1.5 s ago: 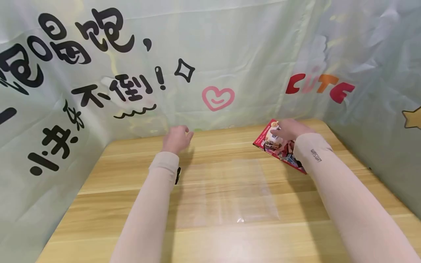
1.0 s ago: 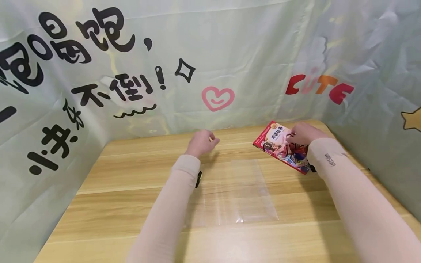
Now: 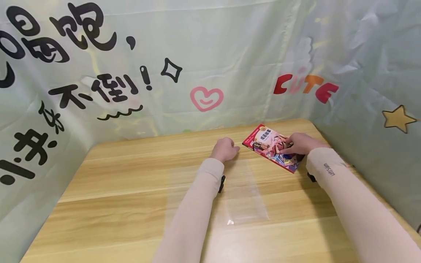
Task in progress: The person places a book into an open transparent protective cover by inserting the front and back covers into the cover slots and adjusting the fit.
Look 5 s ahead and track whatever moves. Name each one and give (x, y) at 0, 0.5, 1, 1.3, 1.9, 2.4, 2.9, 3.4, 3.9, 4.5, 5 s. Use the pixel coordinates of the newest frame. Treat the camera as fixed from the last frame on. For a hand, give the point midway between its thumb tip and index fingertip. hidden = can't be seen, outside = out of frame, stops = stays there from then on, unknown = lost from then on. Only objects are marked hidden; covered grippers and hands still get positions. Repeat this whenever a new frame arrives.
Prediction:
red illustrated storybook: (274, 147) (271, 146) (267, 147) (267, 148) (267, 148) (267, 149) (268, 148) (274, 139) (274, 136) (268, 137) (262, 138)
left hand: (239, 150) (242, 149) (242, 148) (243, 150) (245, 146) (248, 143) (251, 136) (256, 127) (256, 121) (248, 120) (240, 121)
right hand: (287, 152) (286, 153) (283, 154) (281, 155) (282, 157) (281, 152) (282, 147) (289, 133) (291, 133) (289, 137) (286, 141)

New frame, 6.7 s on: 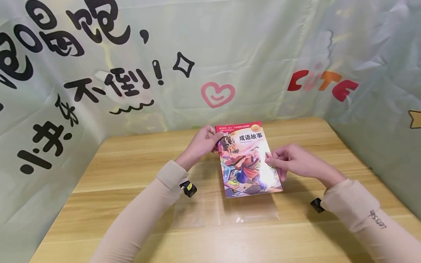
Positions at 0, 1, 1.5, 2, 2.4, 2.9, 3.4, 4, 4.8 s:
red illustrated storybook: (247, 159) (243, 169) (246, 175) (249, 182) stops
left hand: (224, 136) (220, 147) (224, 154) (227, 160) (226, 163) (226, 164) stops
right hand: (277, 168) (270, 178) (274, 182) (276, 189) (276, 191) (275, 191) (275, 191) (276, 190) (273, 187)

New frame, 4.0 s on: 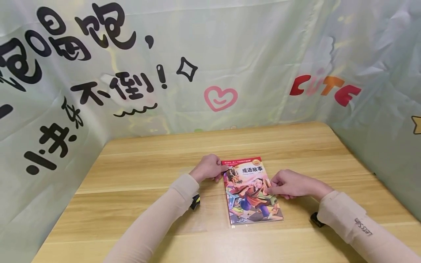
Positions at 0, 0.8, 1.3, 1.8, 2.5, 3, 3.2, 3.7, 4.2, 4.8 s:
left hand: (228, 171) (227, 170) (218, 169) (213, 178) (204, 184) (202, 183) (202, 183) (206, 183) (205, 183) (209, 185)
right hand: (278, 194) (275, 191) (274, 190) (274, 190) (274, 190) (275, 187) (275, 184) (265, 174) (244, 164) (229, 170)

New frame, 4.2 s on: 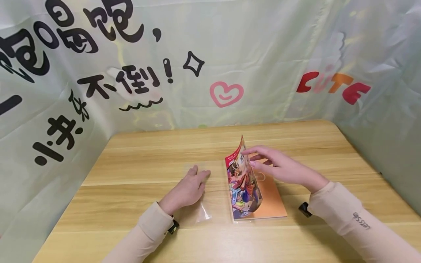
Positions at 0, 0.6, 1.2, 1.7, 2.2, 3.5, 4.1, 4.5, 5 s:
red illustrated storybook: (251, 184) (252, 185) (251, 186) (249, 185) (247, 186) (243, 186) stops
transparent plastic book cover: (219, 193) (219, 193) (218, 193) (216, 194) (213, 195) (207, 200) (205, 202) stops
right hand: (250, 160) (235, 166) (233, 170) (232, 171) (227, 176) (222, 179) (218, 181) stops

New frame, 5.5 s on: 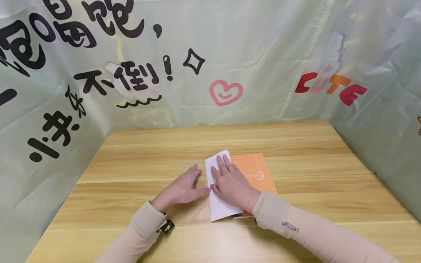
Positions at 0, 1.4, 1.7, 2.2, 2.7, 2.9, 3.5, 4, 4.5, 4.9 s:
transparent plastic book cover: (203, 202) (203, 204) (203, 206) (201, 206) (201, 206) (201, 206) (200, 206) (199, 207) (197, 210) (196, 210)

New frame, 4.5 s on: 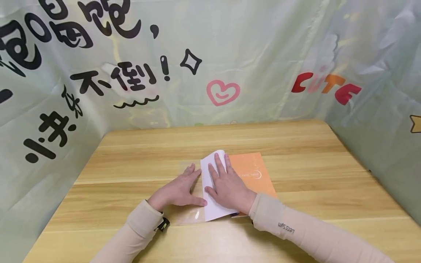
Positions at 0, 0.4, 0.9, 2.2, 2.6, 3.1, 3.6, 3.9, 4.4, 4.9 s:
red illustrated storybook: (236, 184) (235, 185) (233, 186) (229, 187) (227, 188) (224, 189) (219, 190) stops
transparent plastic book cover: (195, 209) (194, 210) (190, 209) (183, 211) (182, 211) (177, 212) hidden hidden hidden hidden
left hand: (206, 186) (206, 186) (205, 185) (201, 184) (200, 185) (199, 184) (198, 186) stops
right hand: (211, 176) (219, 175) (221, 178) (227, 186) (225, 187) (220, 189) (213, 191) (212, 192) (216, 187) (243, 172)

